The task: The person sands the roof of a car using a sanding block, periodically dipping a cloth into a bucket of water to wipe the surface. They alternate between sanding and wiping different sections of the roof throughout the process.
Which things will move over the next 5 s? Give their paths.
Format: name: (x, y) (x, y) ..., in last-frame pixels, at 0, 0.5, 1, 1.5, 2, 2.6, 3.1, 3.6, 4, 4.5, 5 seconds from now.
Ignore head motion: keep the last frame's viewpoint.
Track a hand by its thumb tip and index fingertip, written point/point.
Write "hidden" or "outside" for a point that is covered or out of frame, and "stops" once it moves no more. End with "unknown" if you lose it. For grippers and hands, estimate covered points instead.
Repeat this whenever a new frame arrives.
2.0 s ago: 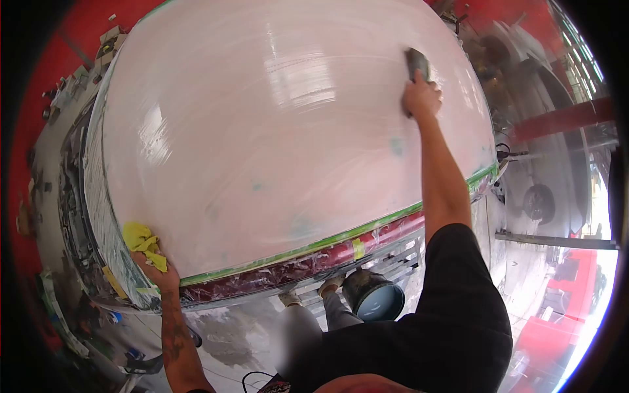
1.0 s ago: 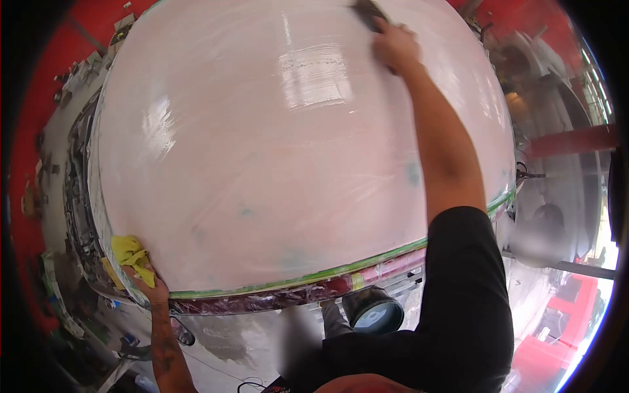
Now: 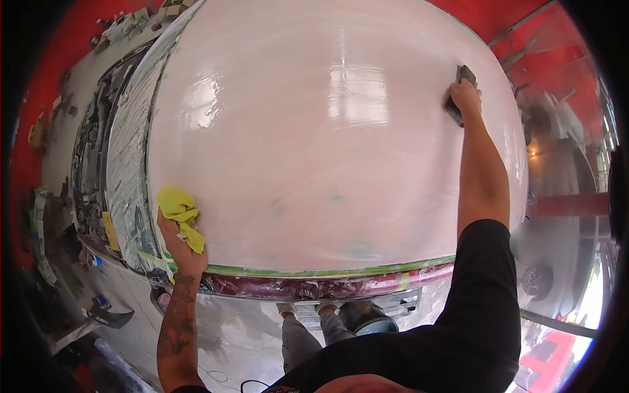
dark sanding block: (461, 94) (387, 50) (303, 72) (487, 142) (420, 149) (280, 210) (202, 184) (176, 191) (171, 194) (163, 215) (186, 212)
yellow cloth: (181, 215) (180, 214) (180, 213) (179, 210) (184, 212) (204, 198) (140, 248) stops
left hand: (188, 225)/(174, 204) (192, 225)/(174, 204) (189, 224)/(173, 205) (187, 224)/(177, 207) (206, 227)/(175, 208) (206, 217)/(192, 197) (149, 249)/(138, 249) stops
right hand: (450, 83)/(454, 76) (383, 57)/(381, 39) (309, 75)/(311, 56) (478, 146)/(487, 132) (412, 170)/(414, 145) (266, 213)/(269, 182) (204, 203)/(203, 173) (176, 208)/(169, 181) (169, 208)/(164, 180) (168, 229)/(155, 204) (203, 215)/(183, 199)

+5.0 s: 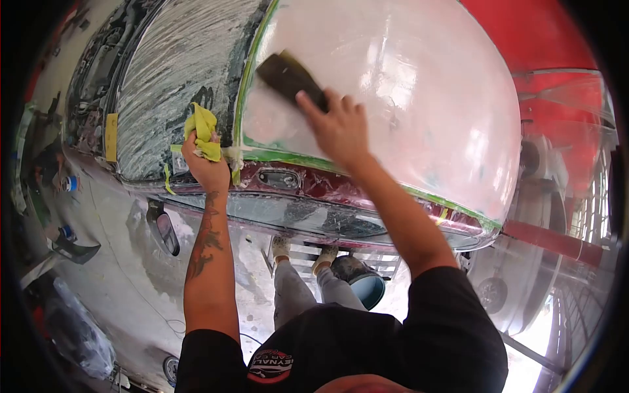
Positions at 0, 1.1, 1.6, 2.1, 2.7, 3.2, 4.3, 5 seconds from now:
dark sanding block: (310, 98) (309, 112) (390, 169) (344, 149) (350, 150) (372, 151) (343, 156) (283, 129)
yellow cloth: (203, 132) (203, 131) (203, 131) (202, 131) (203, 137) (204, 136) (210, 148) (214, 146)
right hand: (329, 106)/(317, 84) (327, 125)/(310, 108) (402, 180)/(384, 168) (354, 164)/(332, 153) (366, 160)/(341, 151) (379, 170)/(360, 159) (339, 163)/(317, 152) (283, 138)/(259, 128)

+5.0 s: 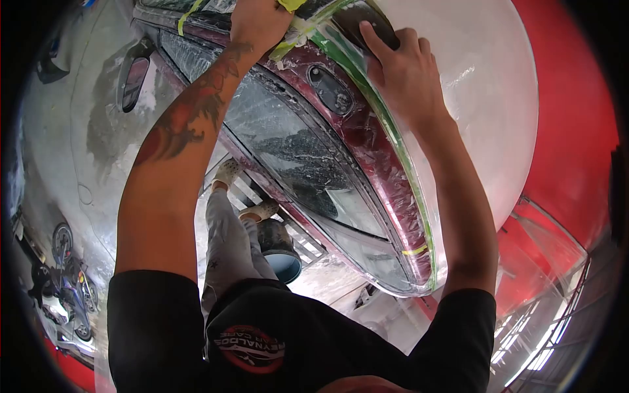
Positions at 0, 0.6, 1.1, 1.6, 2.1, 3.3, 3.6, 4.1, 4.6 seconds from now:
dark sanding block: (385, 51) (388, 64) (406, 39) (393, 48) (380, 70) (389, 59) (391, 61) (390, 54) (396, 48)
right hand: (373, 59)/(365, 28) (349, 42)/(348, 13) (360, 24)/outside (350, 36)/(346, 9) (346, 46)/(344, 18) (357, 57)/(347, 28) (359, 60)/(348, 30) (355, 33)/(346, 6) (355, 32)/(347, 5)

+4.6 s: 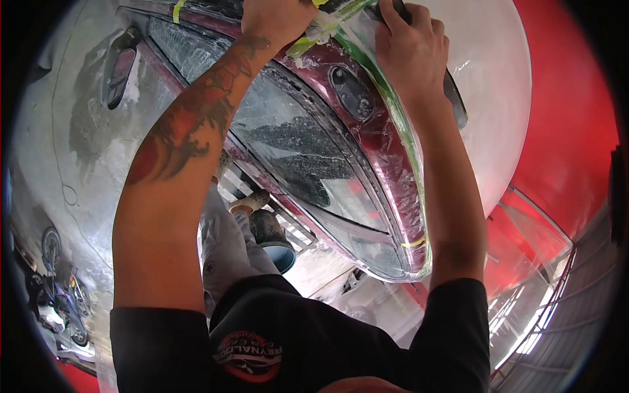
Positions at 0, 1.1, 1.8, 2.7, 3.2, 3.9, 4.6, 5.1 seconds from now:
dark sanding block: (423, 57) (409, 81) (410, 65) (415, 79) (438, 46) (421, 85) (422, 65) (424, 95)
right hand: (381, 35)/(376, 5) (374, 48)/(374, 21) (387, 36)/(382, 5) (376, 63)/(378, 38) (398, 24)/outside (382, 57)/(382, 31) (379, 45)/(369, 16) (395, 82)/(393, 54)

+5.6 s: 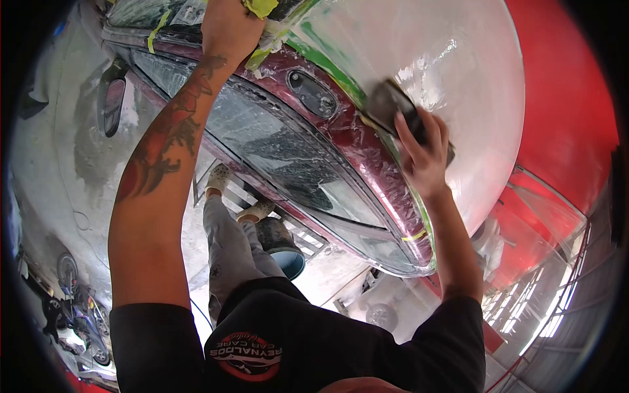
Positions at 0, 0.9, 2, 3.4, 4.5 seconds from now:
dark sanding block: (408, 123) (414, 122) (471, 151) (431, 33) (471, 31)
yellow cloth: (259, 7) outside outside outside outside
left hand: outside outside outside (287, 7)/outside (286, 13)/outside
right hand: (400, 137)/(396, 112) (399, 131)/(409, 106) (458, 162)/(471, 148) (423, 45)/(425, 19) (453, 30)/(461, 18)

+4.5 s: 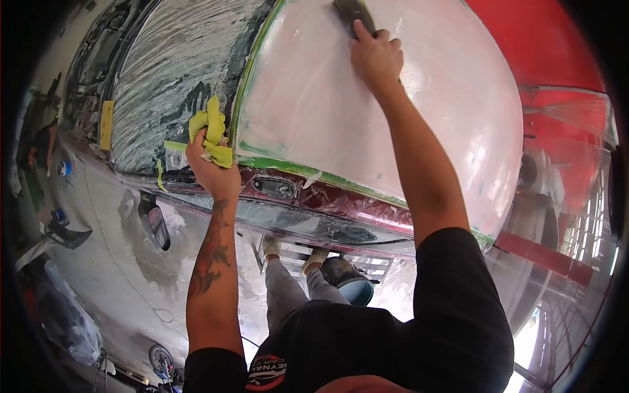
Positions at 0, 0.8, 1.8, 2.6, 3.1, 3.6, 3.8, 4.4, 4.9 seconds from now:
dark sanding block: (364, 34) (370, 123) (426, 166) (474, 220) (437, 206) (440, 208) (447, 213) (487, 162) (502, 183)
yellow cloth: (212, 133) (210, 132) (217, 127) (349, 145) (345, 144) (347, 143) (346, 145) (349, 144) (353, 147)
left hand: (225, 141)/(206, 130) (221, 138)/(201, 130) (231, 128)/(210, 118) (348, 150)/(349, 134) (341, 151)/(347, 133) (343, 150)/(349, 132) (345, 150)/(349, 132) (349, 150)/(349, 133) (353, 150)/(355, 134)
right hand: (350, 49)/(348, 30) (378, 142)/(378, 120) (426, 182)/(429, 166) (470, 231)/(472, 222) (438, 218)/(436, 209) (441, 223)/(442, 213) (448, 224)/(448, 217) (482, 175)/(487, 164) (493, 190)/(500, 183)

